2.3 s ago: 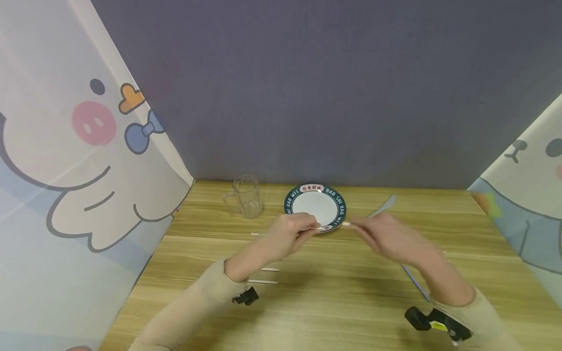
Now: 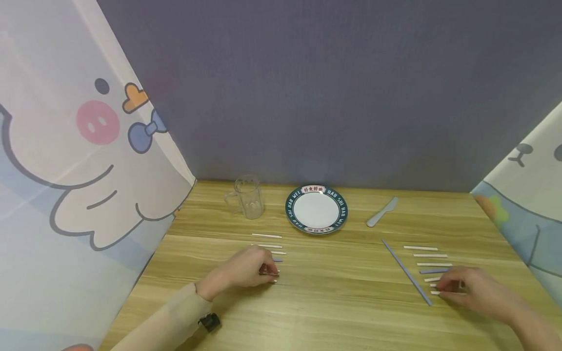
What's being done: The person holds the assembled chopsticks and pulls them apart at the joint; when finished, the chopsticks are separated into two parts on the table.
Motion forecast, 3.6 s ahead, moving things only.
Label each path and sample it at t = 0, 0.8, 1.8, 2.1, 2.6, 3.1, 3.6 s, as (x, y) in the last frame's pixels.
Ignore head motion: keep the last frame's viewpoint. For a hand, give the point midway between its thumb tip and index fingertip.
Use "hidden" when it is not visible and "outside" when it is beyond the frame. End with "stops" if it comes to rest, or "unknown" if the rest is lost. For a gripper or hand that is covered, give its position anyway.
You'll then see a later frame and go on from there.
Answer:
blue chopstick tip half: (393, 255) (393, 255) (394, 269) (381, 257) (316, 242) (272, 253) hidden
blue chopstick handle half: (418, 288) (418, 288) (420, 287) (414, 273) (391, 259) (417, 267) hidden
left hand: (275, 283) (387, 270) (404, 279) (388, 266) (327, 249) (277, 259) unknown
right hand: (446, 301) (429, 300) (428, 299) (420, 283) (402, 270) (431, 278) unknown

